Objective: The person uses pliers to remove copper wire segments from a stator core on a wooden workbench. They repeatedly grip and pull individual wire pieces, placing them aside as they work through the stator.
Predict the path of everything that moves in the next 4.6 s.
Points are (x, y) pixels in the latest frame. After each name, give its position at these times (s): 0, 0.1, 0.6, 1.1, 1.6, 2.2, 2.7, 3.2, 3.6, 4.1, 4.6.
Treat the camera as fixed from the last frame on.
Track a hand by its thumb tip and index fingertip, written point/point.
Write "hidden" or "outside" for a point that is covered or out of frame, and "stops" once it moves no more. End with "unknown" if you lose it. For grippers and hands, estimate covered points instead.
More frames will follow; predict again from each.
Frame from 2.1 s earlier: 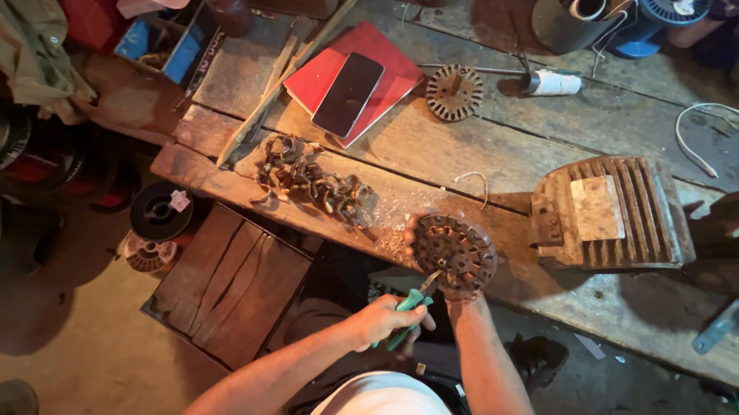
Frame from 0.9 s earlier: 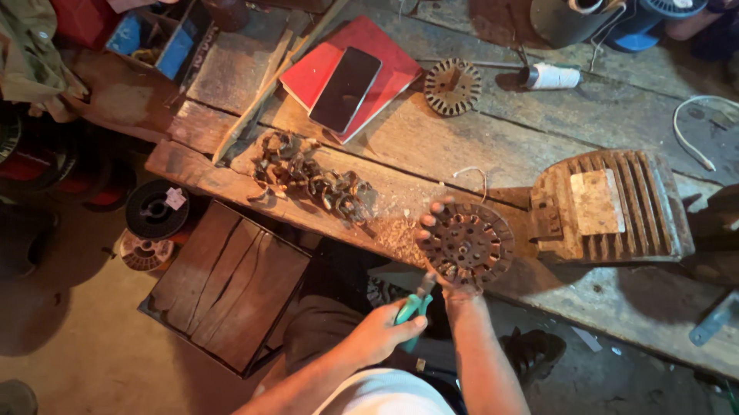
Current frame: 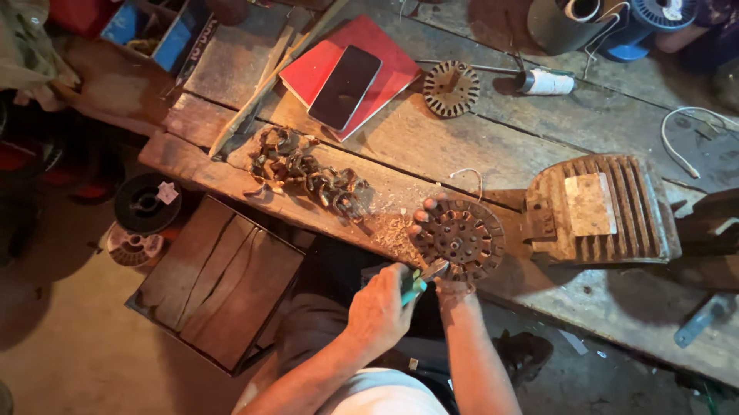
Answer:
left hand: (417, 294)/(403, 276) (415, 293)/(399, 278) (405, 316)/(416, 301) (404, 308)/(416, 304) (398, 279)/(413, 293) (416, 307)/(422, 314) (419, 304)/(425, 326) (433, 311)/(423, 326) (420, 309)/(425, 313) (421, 310)/(422, 328) (430, 303)/(428, 303)
right hand: (474, 217)/(443, 197) (472, 215)/(441, 197) (480, 218)/(441, 199) (483, 222)/(440, 199) (479, 211)/(435, 195) (470, 209)/(433, 193) (475, 219)/(430, 202) (485, 225)/(444, 204) (481, 220)/(434, 205) (473, 214)/(428, 209) (476, 212)/(435, 204)

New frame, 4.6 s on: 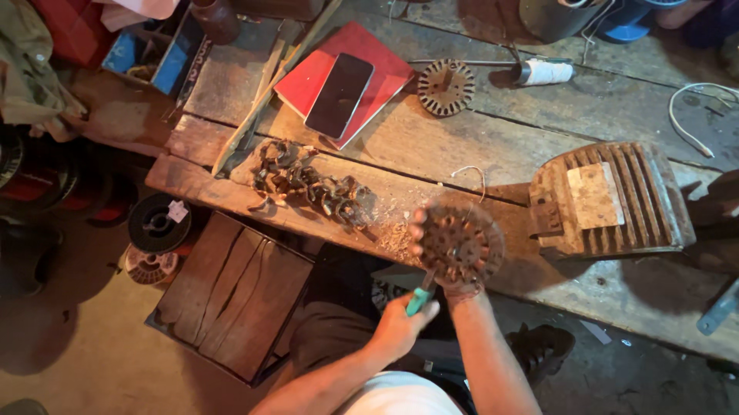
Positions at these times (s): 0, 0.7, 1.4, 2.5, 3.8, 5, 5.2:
teal-handled pliers: (419, 300) (413, 302) (409, 298) (417, 295) (411, 292) (412, 292) (406, 292)
left hand: (435, 304)/(433, 303) (421, 314)/(427, 317) (424, 302)/(425, 318) (433, 298)/(430, 295) (419, 300)/(420, 309) stops

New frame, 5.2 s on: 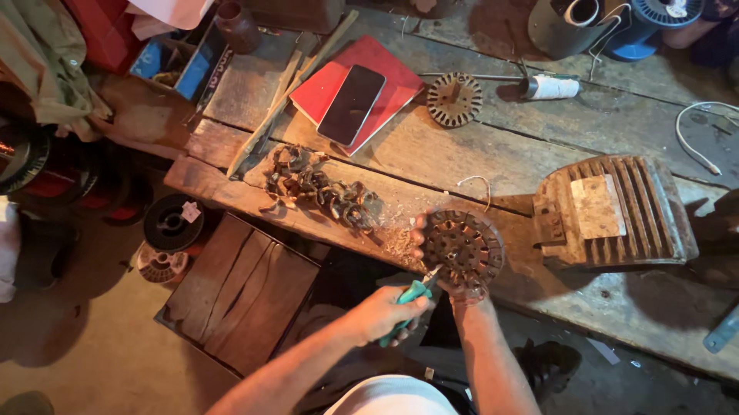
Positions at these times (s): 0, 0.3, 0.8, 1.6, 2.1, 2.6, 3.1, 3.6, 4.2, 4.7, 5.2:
teal-handled pliers: (412, 299) (423, 297) (418, 297) (418, 295) (412, 295) (406, 285) (396, 286) (416, 308) (422, 307) (412, 306) (413, 306)
left hand: (424, 302)/(427, 313) (438, 303)/(433, 304) (432, 305)/(431, 308) (435, 304)/(433, 308) (424, 301)/(419, 298) (416, 296)/(415, 300) (409, 294)/(408, 304) (419, 315)/(440, 317) (440, 314)/(430, 326) (417, 313)/(420, 322) (421, 308)/(426, 326)

